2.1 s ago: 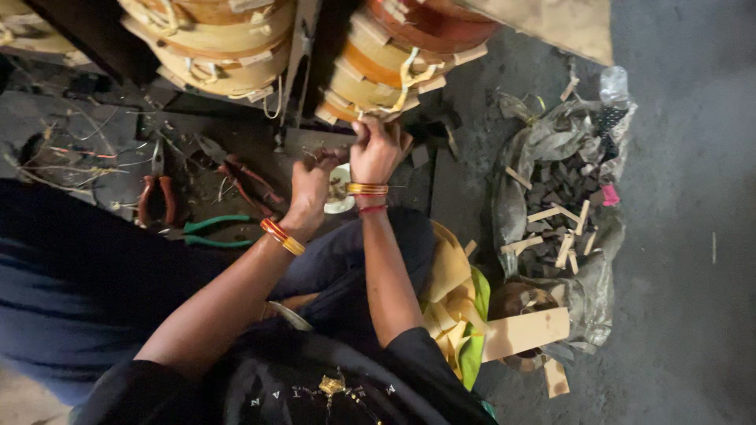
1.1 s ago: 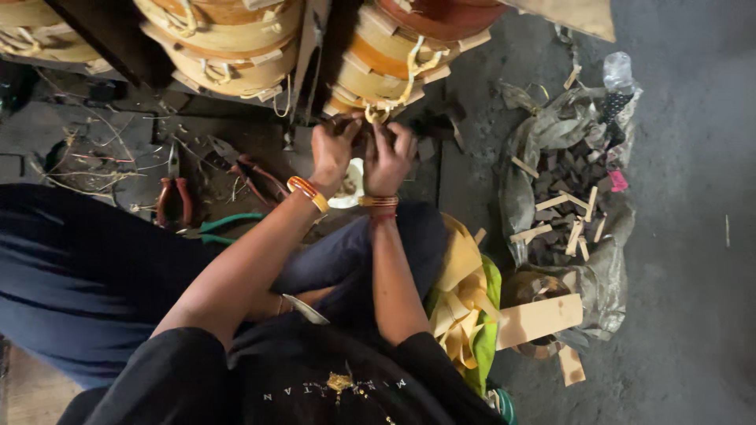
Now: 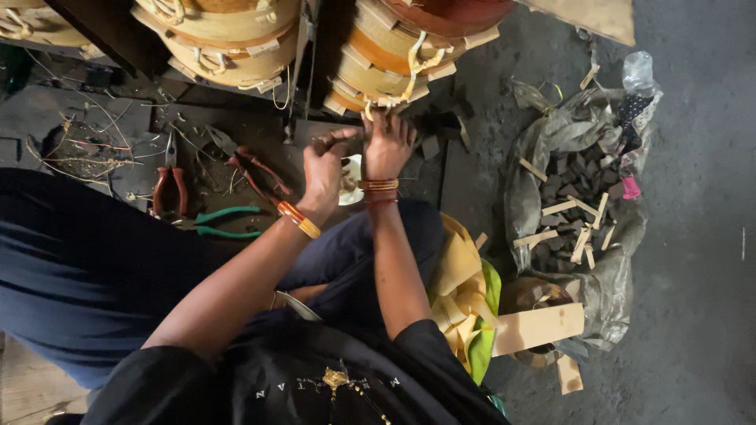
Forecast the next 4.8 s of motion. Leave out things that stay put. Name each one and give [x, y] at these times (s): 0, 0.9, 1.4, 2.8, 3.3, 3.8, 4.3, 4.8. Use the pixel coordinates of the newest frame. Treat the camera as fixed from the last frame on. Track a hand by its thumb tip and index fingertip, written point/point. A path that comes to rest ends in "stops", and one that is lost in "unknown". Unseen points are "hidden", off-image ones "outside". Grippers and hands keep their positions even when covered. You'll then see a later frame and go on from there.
long thin yellow stick: hidden hidden hidden hidden hidden [526, 233] [506, 268] [466, 275]
left hand: [348, 139]/[355, 130] [275, 146]/[283, 138] [273, 92]/[283, 102] [112, 86]/[113, 79] [103, 43]/[37, 3] outside [200, 173]/[188, 176] [352, 197]/[351, 175]
right hand: [366, 106]/[376, 100] [371, 90]/[381, 98] [355, 158]/[368, 150] unknown

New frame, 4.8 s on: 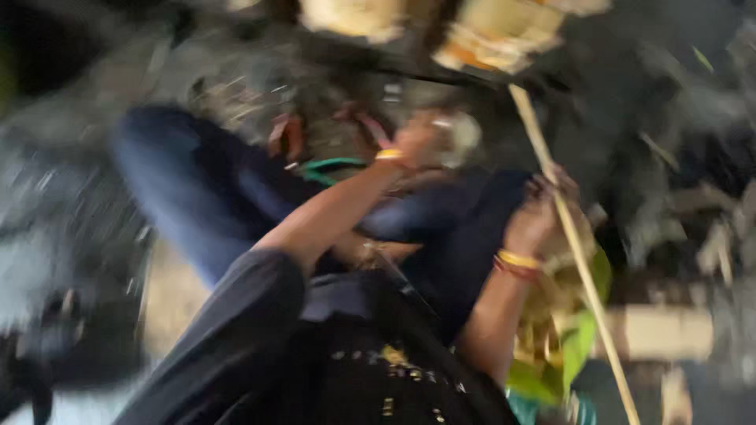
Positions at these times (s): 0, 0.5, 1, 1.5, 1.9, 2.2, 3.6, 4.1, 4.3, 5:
small white plastic container: [458, 137] [458, 137] [437, 142] [439, 125] [157, 33] [31, 154] [85, 176] stops
long thin yellow stick: [574, 246] [511, 123] [586, 240] [529, 155] [513, 150] [565, 180] [523, 87] [520, 77] stops
left hand: [447, 161]/[448, 139] [430, 131]/[432, 113] [430, 138]/[414, 134] [429, 113]/[428, 119] [143, 59]/[140, 65] [19, 168]/[14, 167] [346, 75]/[355, 61] [370, 76]/[379, 46] [374, 87]/[381, 55] [377, 86]/[387, 48]
right hand: [555, 182]/[559, 169] [503, 142]/[513, 132] [547, 179]/[564, 167] [561, 170]/[557, 154] [549, 158]/[549, 144] [560, 167]/[558, 157] [536, 64]/[522, 63] [529, 53]/[515, 57] [523, 63]/[517, 67] [519, 55]/[508, 60]

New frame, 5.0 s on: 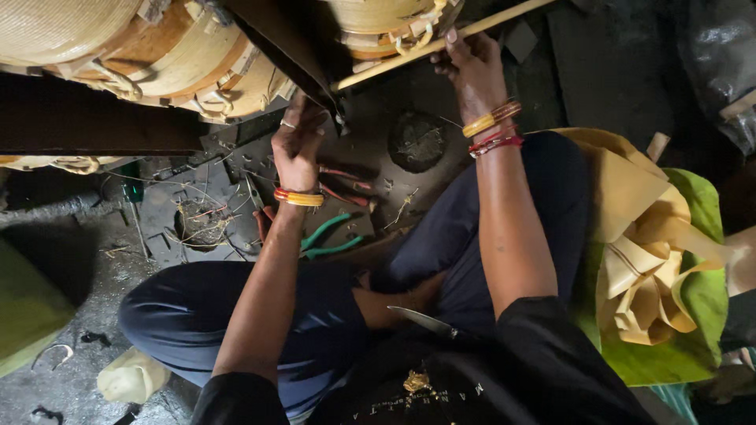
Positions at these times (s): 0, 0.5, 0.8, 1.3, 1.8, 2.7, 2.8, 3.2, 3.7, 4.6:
long thin yellow stick: [458, 35] [467, 33] [473, 26] [450, 45] [451, 39] [406, 54] [406, 51] [406, 50] [386, 63] [377, 65]
left hand: [320, 131]/[304, 88] [328, 144]/[311, 89] [332, 144]/[316, 91] [311, 128]/[301, 93] [319, 104]/[314, 88] [345, 104]/[339, 79] [344, 100]/[346, 86] [298, 86]/[311, 85] [292, 89]/[306, 90] [288, 84]/[300, 88]
right hand: [445, 11]/[439, 18] [430, 11]/[427, 29] [436, 17]/[433, 28] [429, 60]/[450, 49] outside [470, 18]/outside [464, 27]/[464, 1] outside [478, 25]/[478, 36] [350, 87]/[332, 68]

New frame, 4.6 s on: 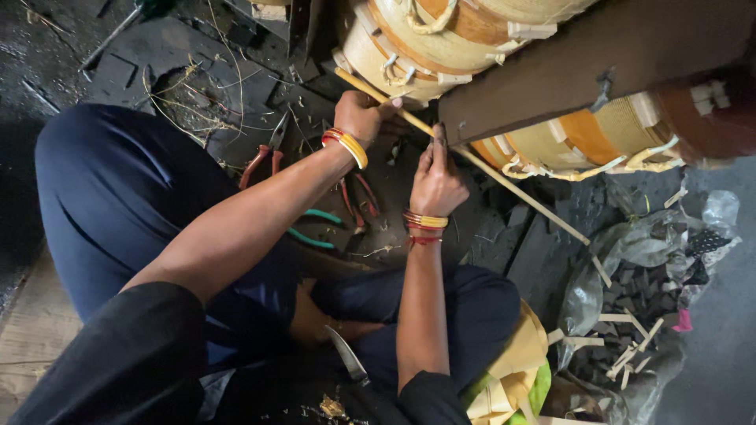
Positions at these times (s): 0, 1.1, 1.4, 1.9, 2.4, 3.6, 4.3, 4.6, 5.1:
long thin yellow stick: [465, 153] [453, 146] [451, 143] [448, 142] [442, 135] [461, 130] [474, 136] [469, 137] [458, 138]
left hand: [399, 99]/[397, 108] [373, 83]/[372, 92] [372, 80]/[368, 93] [364, 71]/[366, 88] [356, 64]/[360, 81] [325, 47]/[329, 50] [304, 69]/[295, 50] [311, 77]/[298, 26] [311, 55]/[309, 13]
right hand: [434, 145]/[440, 125] [430, 148]/[438, 125] [432, 149]/[438, 124] [429, 141]/[437, 124] [436, 145]/[442, 126] [538, 179]/[516, 166] [533, 174]/[519, 168] [529, 172]/[520, 165] [523, 174]/[515, 166]

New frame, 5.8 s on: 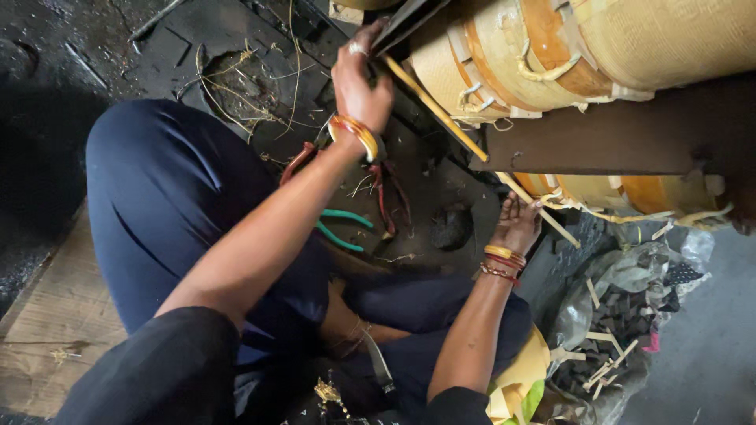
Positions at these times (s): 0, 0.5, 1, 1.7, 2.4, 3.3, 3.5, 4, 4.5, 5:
left hand: [379, 64]/[379, 15] [384, 70]/[354, 54] [423, 75]/[413, 79] [426, 77]/[414, 88] [381, 76]/[368, 39] [389, 85]/[382, 24] [374, 71]/[358, 36] [376, 65]/[372, 50] [378, 73]/[381, 25] [382, 72]/[382, 25]
right hand: [546, 198]/[533, 188] [553, 193]/[528, 192] [465, 157]/[488, 143] [467, 145]/[488, 139] [478, 141]/[473, 127] [475, 141]/[471, 129] [465, 137]/[466, 127] [471, 144]/[466, 124] [464, 138]/[462, 125] [466, 139]/[460, 124]

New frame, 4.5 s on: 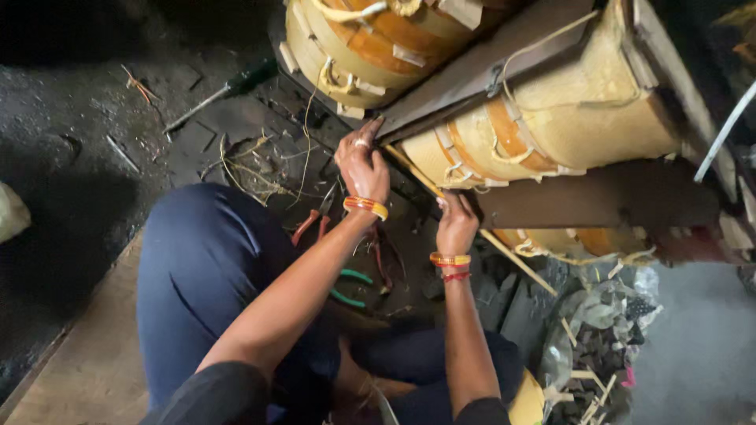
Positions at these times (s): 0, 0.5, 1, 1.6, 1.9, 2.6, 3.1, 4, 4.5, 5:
long thin yellow stick: [469, 221] [469, 221] [468, 221] [465, 214] [460, 211] stops
left hand: [375, 154]/[377, 120] [379, 154]/[379, 120] [387, 140]/[354, 134] [414, 157]/[407, 158] [404, 163]/[383, 166] [369, 163]/[370, 139] [366, 158]/[369, 138] [367, 154]/[363, 145] [370, 151]/[372, 123] [376, 160]/[382, 137]
right hand: [445, 202]/[443, 191] [447, 202]/[441, 191] [435, 202]/[449, 190] [449, 208]/[459, 198] [444, 197]/[454, 201] [447, 198]/[446, 193] [446, 198]/[444, 192] [392, 157]/[394, 155] [376, 158]/[387, 147] [381, 159]/[386, 150]

